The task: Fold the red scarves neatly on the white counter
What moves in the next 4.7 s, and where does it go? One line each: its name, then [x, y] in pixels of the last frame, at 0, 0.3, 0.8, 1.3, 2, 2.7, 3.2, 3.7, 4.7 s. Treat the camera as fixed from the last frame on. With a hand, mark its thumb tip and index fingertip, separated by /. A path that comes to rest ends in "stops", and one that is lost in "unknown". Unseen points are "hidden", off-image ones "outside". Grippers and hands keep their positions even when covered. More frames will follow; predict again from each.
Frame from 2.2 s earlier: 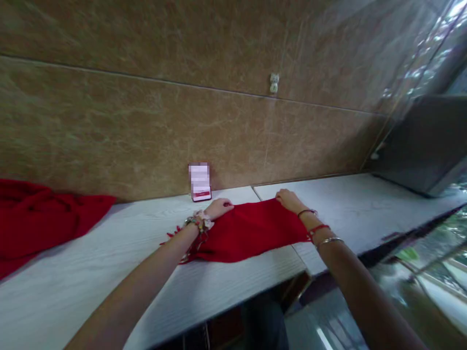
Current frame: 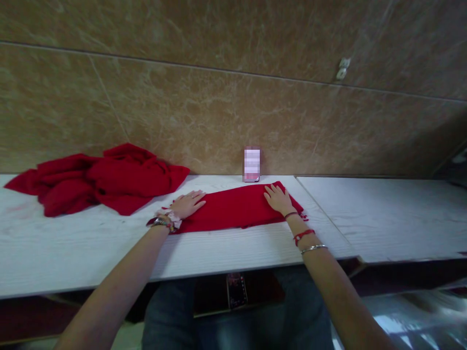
red fringed scarf: [233, 207] [236, 208] [239, 207] [242, 207] [243, 207] stops
left hand: [203, 202]/[205, 195] [196, 199]/[195, 193] [192, 199]/[190, 197] [186, 213]/[187, 197] [174, 204]/[177, 196] [178, 220]/[183, 221] [180, 221]/[184, 226] [181, 219]/[184, 224] [195, 230]/[195, 219]
right hand: [265, 194]/[265, 187] [261, 192]/[258, 187] [206, 234]/[201, 221] [211, 233]/[203, 223] [214, 225]/[208, 218] [219, 223]/[216, 214] [220, 223]/[216, 214] [220, 222]/[216, 214] [222, 224]/[218, 217]

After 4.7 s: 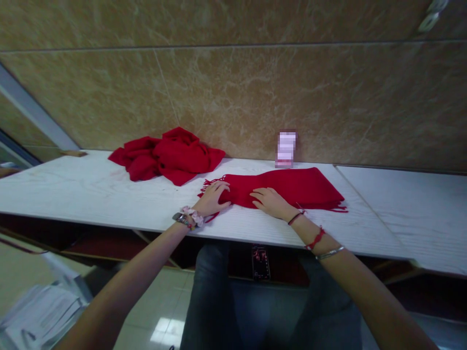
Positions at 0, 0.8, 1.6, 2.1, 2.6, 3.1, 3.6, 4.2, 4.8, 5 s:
left hand: [229, 203]/[230, 193] [219, 199]/[226, 196] [210, 185]/[206, 193] [206, 183]/[202, 190] [202, 188]/[201, 188] [202, 188]/[200, 183] [207, 177]/[209, 177] [212, 178]/[219, 178] [213, 181]/[216, 183] [212, 176]/[216, 177]

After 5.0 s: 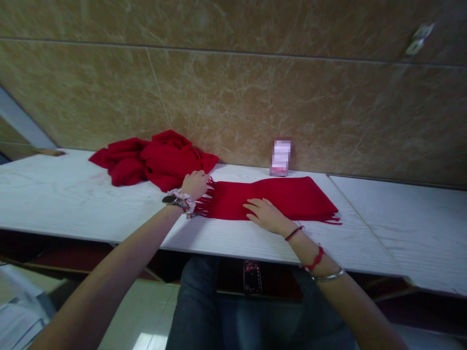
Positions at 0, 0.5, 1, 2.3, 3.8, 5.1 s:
left hand: [204, 184]/[208, 184] [207, 185]/[214, 183] [215, 185]/[220, 181] [199, 184]/[203, 183] [210, 191]/[214, 183] [194, 192]/[197, 187]

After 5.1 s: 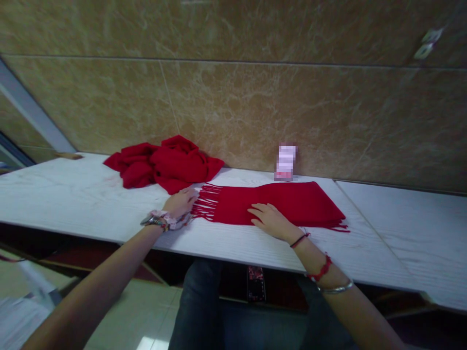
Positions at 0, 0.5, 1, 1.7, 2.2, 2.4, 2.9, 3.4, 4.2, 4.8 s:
left hand: [199, 195]/[203, 191] [204, 214]/[211, 201] [216, 219]/[226, 217] [221, 217]/[227, 217] [226, 211]/[231, 213] [226, 214]/[232, 216] [219, 219]/[234, 222] [250, 201]/[248, 190] stops

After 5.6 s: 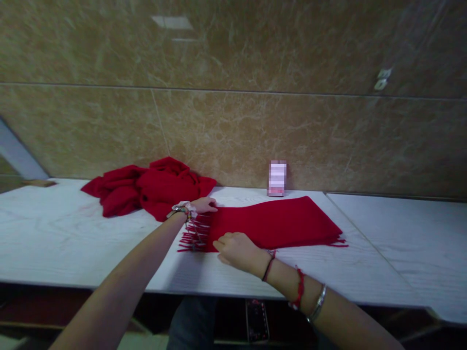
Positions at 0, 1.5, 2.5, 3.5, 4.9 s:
red fringed scarf: [266, 224] [290, 218] [290, 222] [292, 219] [289, 222]
left hand: [218, 212]/[216, 211] [285, 177]/[287, 182] [262, 208]/[263, 198] [285, 247]/[294, 227] [278, 237]/[272, 213]
right hand: [219, 257]/[218, 251] [315, 211]/[306, 198] [309, 211]/[303, 193] [308, 220]/[304, 198] [299, 214]/[289, 206]

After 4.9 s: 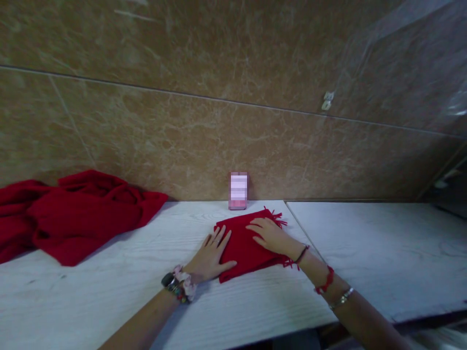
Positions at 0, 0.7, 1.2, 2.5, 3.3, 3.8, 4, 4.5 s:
red fringed scarf: [248, 243] [249, 244] [253, 244] [253, 242] [254, 243] [244, 243] [218, 247] [172, 251]
left hand: [235, 263]/[231, 233] [240, 272]/[240, 239] [240, 242]/[236, 224] [242, 263]/[244, 232] [241, 253]/[238, 227] [233, 243]/[235, 224] [206, 250]/[213, 232] [148, 249]/[159, 230]
right hand: [257, 233]/[248, 225] [258, 211]/[254, 212] [265, 232]/[260, 222] [308, 239]/[300, 244] [271, 221]/[268, 211] unknown

